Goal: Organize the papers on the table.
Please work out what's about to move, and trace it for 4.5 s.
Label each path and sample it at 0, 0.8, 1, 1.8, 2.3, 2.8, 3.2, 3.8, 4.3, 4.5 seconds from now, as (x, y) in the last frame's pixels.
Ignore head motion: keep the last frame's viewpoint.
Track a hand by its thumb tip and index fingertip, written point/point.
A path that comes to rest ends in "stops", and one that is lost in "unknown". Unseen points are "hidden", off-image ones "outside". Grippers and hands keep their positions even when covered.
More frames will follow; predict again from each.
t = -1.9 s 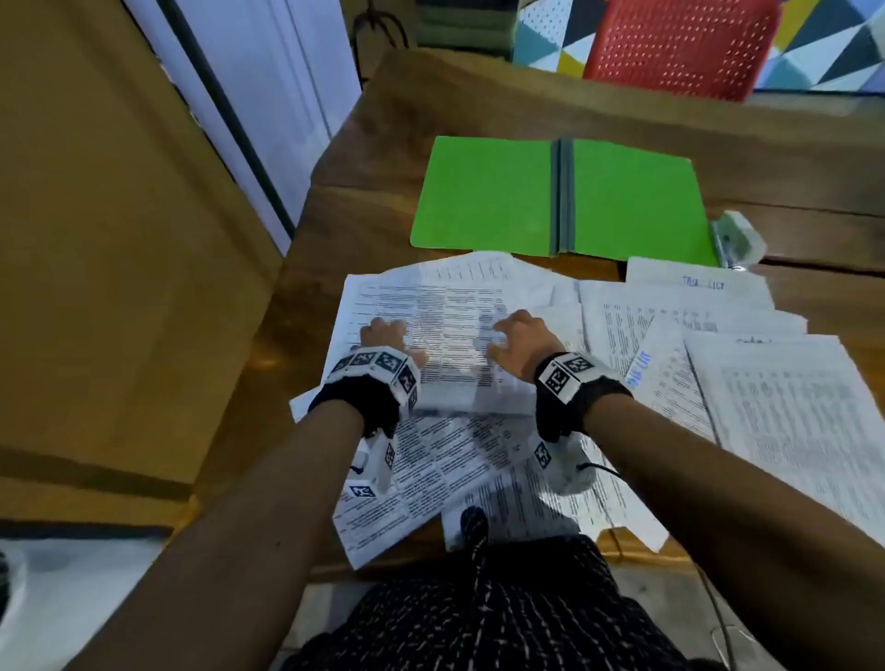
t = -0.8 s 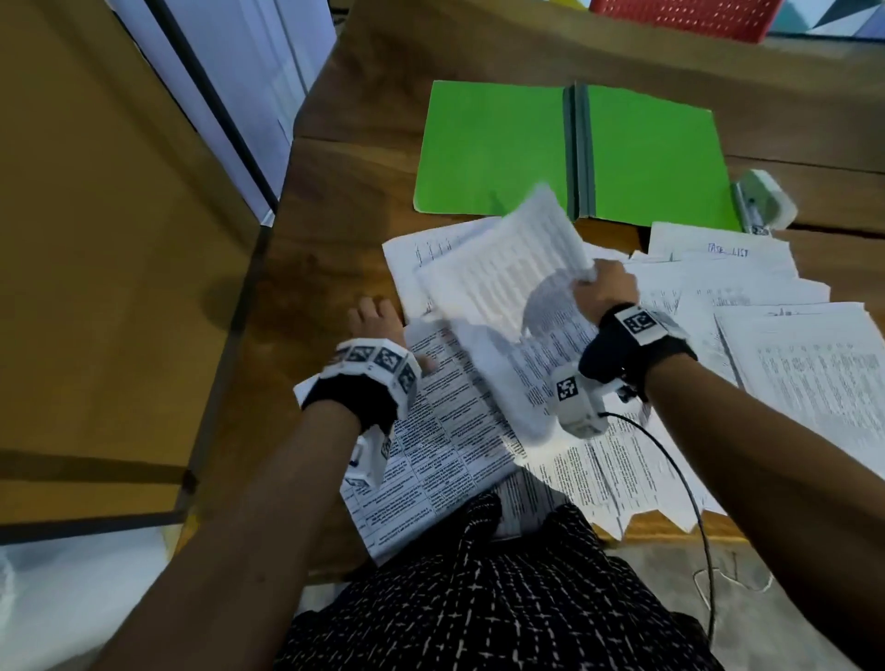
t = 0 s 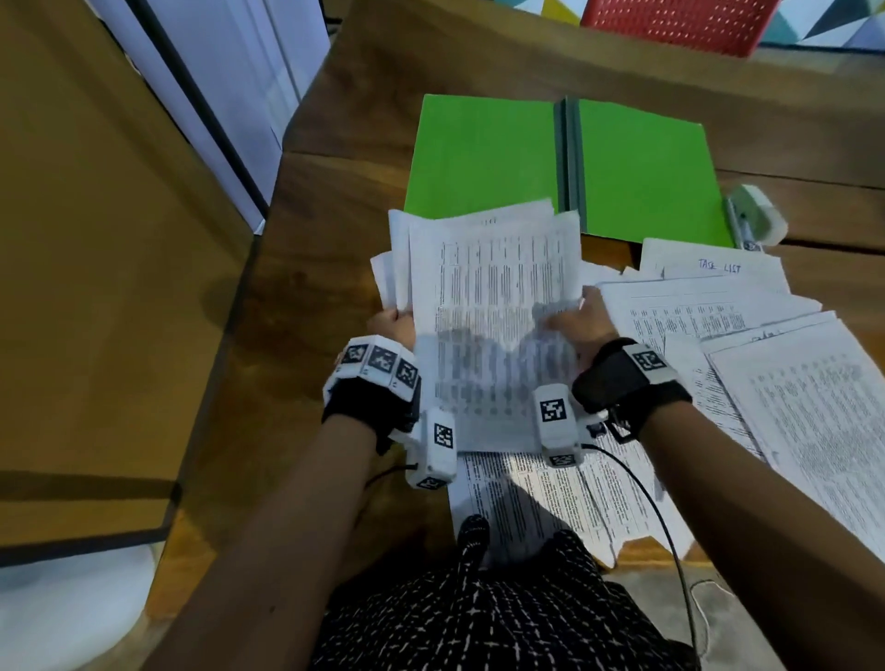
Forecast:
stack of printed sheets headed Task List: (495, 332) (467, 315) (448, 267) (508, 270) (449, 337) (521, 125) (547, 263) (650, 281) (620, 381) (623, 378)
left hand: (409, 309)/(408, 312) (400, 265)/(380, 270) (358, 215)/(329, 211) (383, 303)/(377, 346) (393, 296)/(369, 310) (423, 122)/(413, 116) (498, 245)/(452, 223) (507, 297)/(494, 312) (494, 317)/(468, 305) (474, 169)/(423, 157)
right hand: (540, 322)/(565, 297) (507, 327)/(537, 317) (509, 331)/(539, 309) (574, 255)/(571, 270) (486, 331)/(527, 303) (565, 201)/(573, 183) (571, 291)/(634, 251) (724, 277)/(730, 271) (682, 373)/(678, 372) (697, 377)/(689, 361)

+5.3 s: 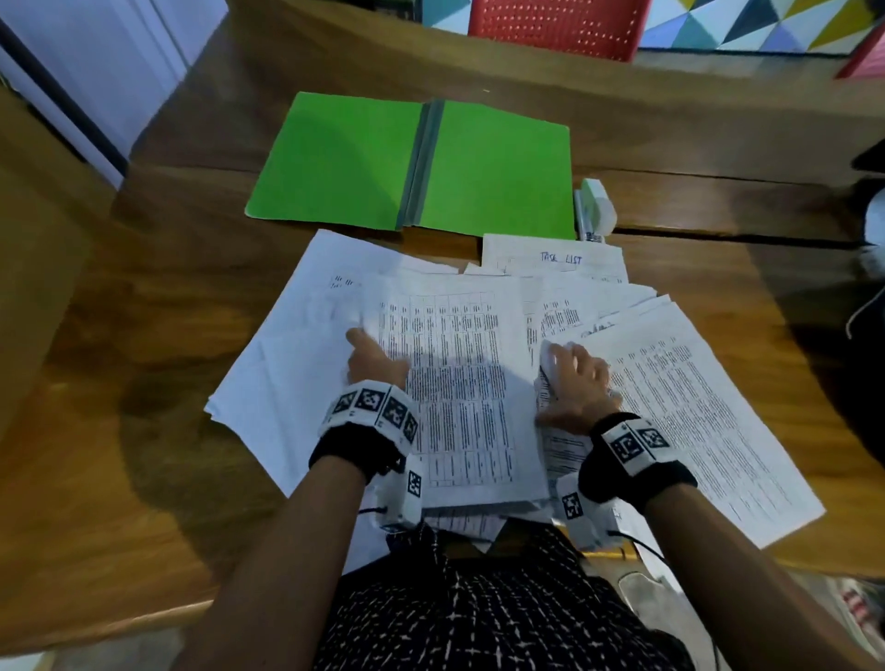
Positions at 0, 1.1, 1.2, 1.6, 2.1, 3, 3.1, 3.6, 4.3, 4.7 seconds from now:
stack of printed sheets headed Task List: (456, 387) (456, 392) (450, 385) (424, 384) (425, 380) (427, 386) (427, 343) (406, 175) (413, 240) (427, 262)
left hand: (406, 358)/(364, 337) (385, 344)/(367, 333) (365, 334)/(349, 321) (340, 331)/(317, 327) (344, 342)/(321, 344) (374, 347)/(360, 325) (366, 316)/(361, 287) (295, 153)/(292, 132) (332, 206)/(308, 187) (379, 249)/(344, 229)
right hand: (533, 426)/(546, 347) (534, 346)/(544, 311) (547, 384)/(557, 333) (598, 344)/(601, 337) (592, 239)/(587, 235) (476, 324)/(504, 308) (491, 304)/(512, 292) (539, 187)/(595, 142) (516, 243)/(537, 181) (526, 264)/(562, 205)

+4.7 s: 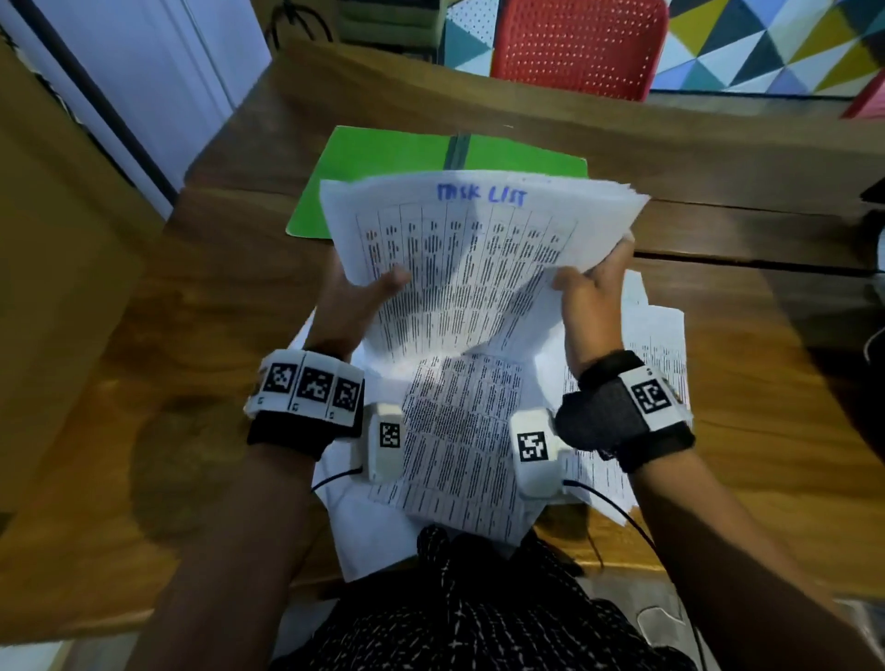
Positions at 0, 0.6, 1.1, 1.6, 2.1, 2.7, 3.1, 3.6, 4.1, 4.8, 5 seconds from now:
stack of printed sheets headed Task List: (473, 270) (241, 254) (208, 342) stops
bunch of sheets printed with tables: hidden (456, 392) (456, 392) (435, 393) (445, 377) (411, 361) (358, 360) (405, 378) (398, 373) (408, 156) (420, 261)
stack of printed sheets headed Admin: hidden hidden hidden hidden hidden (571, 395) (571, 395) (560, 271) (545, 394) stops
left hand: (430, 258)/(389, 244) (220, 254)/(193, 235) (188, 337)/(159, 321) (271, 321)/(280, 317) (383, 330)/(379, 323) (349, 356)/(339, 364) (302, 360)/(291, 370) (354, 367)/(327, 363) (365, 365)/(351, 358) (366, 187)/(345, 171) (388, 225)/(368, 221)
right hand: (556, 278)/(590, 224) (351, 312)/(352, 310) (302, 381)/(320, 342) (453, 360)/(482, 344) (545, 405)/(581, 395) (372, 397)/(403, 415) (462, 398)/(492, 385) (611, 269)/(605, 253) (395, 401)/(399, 400) (553, 263)/(582, 214) (546, 295)/(593, 233)

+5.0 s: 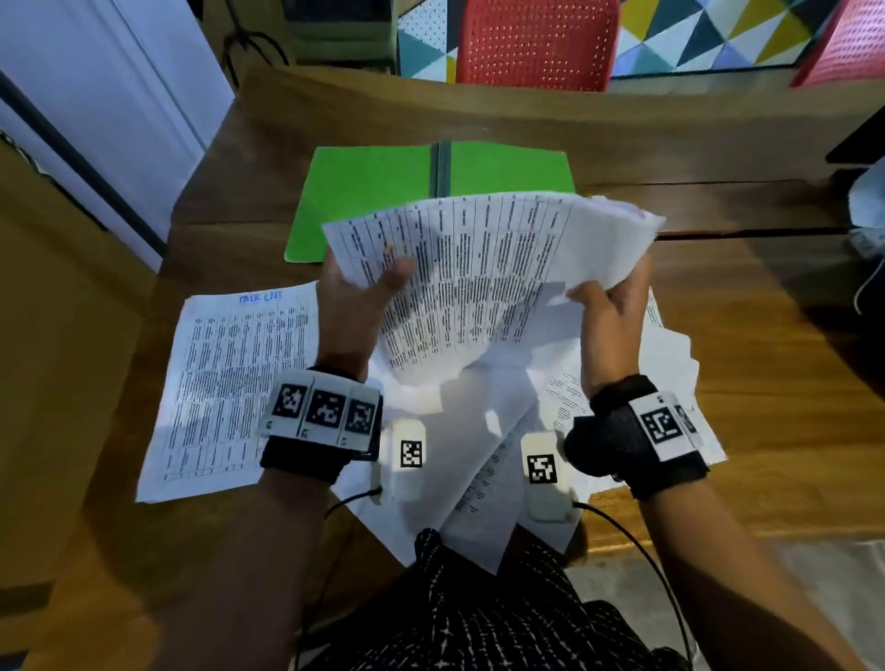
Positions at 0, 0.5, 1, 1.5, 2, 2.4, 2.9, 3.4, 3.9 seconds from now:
bunch of sheets printed with tables: (477, 277) (452, 276) (309, 250) (246, 371) (236, 387) stops
bunch of printed sheets with wide margins: hidden hidden hidden (428, 403) (412, 417) (426, 429) (487, 397) (363, 202) (362, 347)
left hand: (420, 244)/(386, 241) (420, 306)/(399, 283) (254, 267)/(243, 266) (197, 377)/(178, 376) (299, 346)/(302, 328) (394, 408)/(388, 359) (411, 350)/(407, 359) (329, 204)/(343, 197) (401, 355)/(395, 379)
right hand: (573, 291)/(608, 227) (543, 304)/(542, 275) (407, 314)/(400, 314) (333, 410)/(349, 378) (466, 379)/(495, 369) (477, 404)/(479, 391) (563, 393)/(584, 385) (477, 376)/(502, 366) (449, 376)/(472, 360)

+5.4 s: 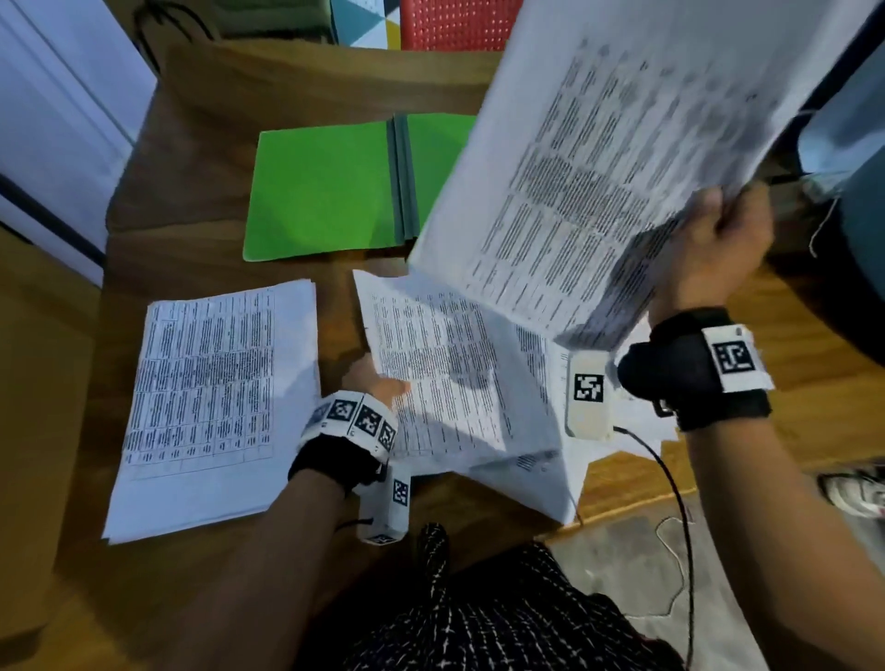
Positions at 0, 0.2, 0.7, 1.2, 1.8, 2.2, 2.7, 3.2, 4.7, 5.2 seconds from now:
bunch of printed sheets with wide margins: (456, 374) (496, 326) (502, 343) (530, 385) (503, 267) (500, 277) (454, 263) (322, 341) (307, 395) (307, 395)
stack of printed sheets headed Admin: (629, 401) (629, 401) (629, 401) (629, 401) (629, 401) (629, 401) (629, 401) (629, 401) (578, 358) (620, 345)
left hand: (411, 383)/(384, 380) (388, 352)/(380, 352) (454, 375)/(386, 373) (401, 377)/(391, 372) (418, 300)/(407, 287) (454, 252)/(392, 208) (414, 296)/(396, 284) (169, 363)/(154, 347) (497, 391)/(436, 367) (491, 300)/(489, 293)
right hand: (712, 199)/(714, 212) (581, 302)/(582, 316) (564, 319)/(561, 317) (583, 340)/(578, 341) (574, 242)/(581, 214) (581, 193)/(609, 169) (512, 293)/(523, 269) (395, 327)/(383, 317) (542, 396)/(542, 359) (565, 366)/(545, 338)

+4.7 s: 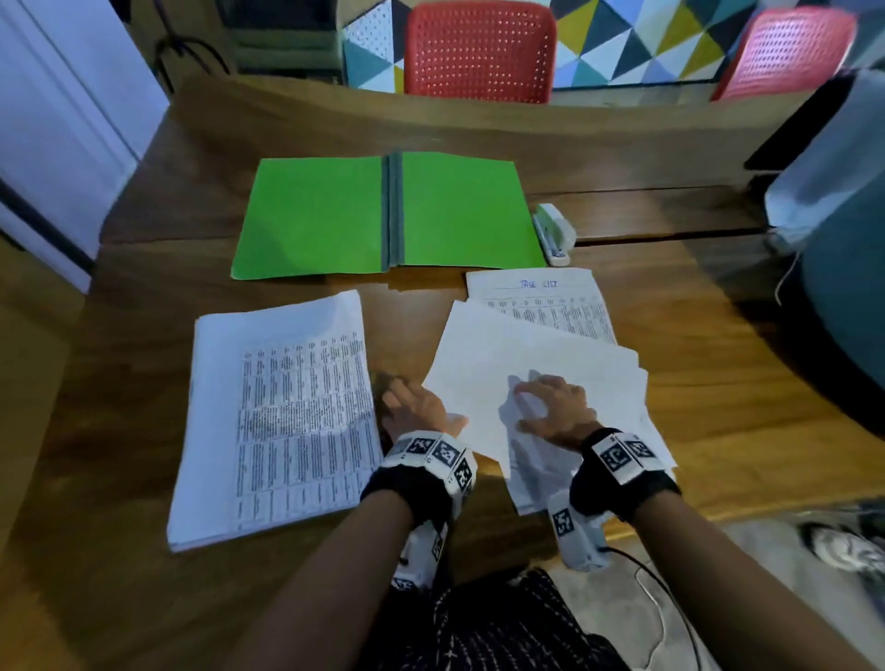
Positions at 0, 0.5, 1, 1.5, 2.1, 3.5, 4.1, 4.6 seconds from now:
stack of printed sheets headed Admin: (539, 387) (562, 379) (572, 327) (523, 365) (515, 292) (293, 410) (450, 248) (467, 270)
left hand: (467, 418)/(408, 391) (461, 327)/(461, 321) (473, 374)/(446, 363) (472, 334)/(449, 342) (467, 261)/(422, 234) (234, 394)/(243, 406) (365, 259)/(358, 237) (384, 192)/(391, 145)
right hand: (511, 425)/(514, 388) (533, 396)/(515, 368) (613, 321)/(618, 331) (548, 352)/(555, 314) (570, 242)/(623, 214) (368, 399)/(377, 393) (528, 265)/(553, 241) (546, 194)/(542, 128)

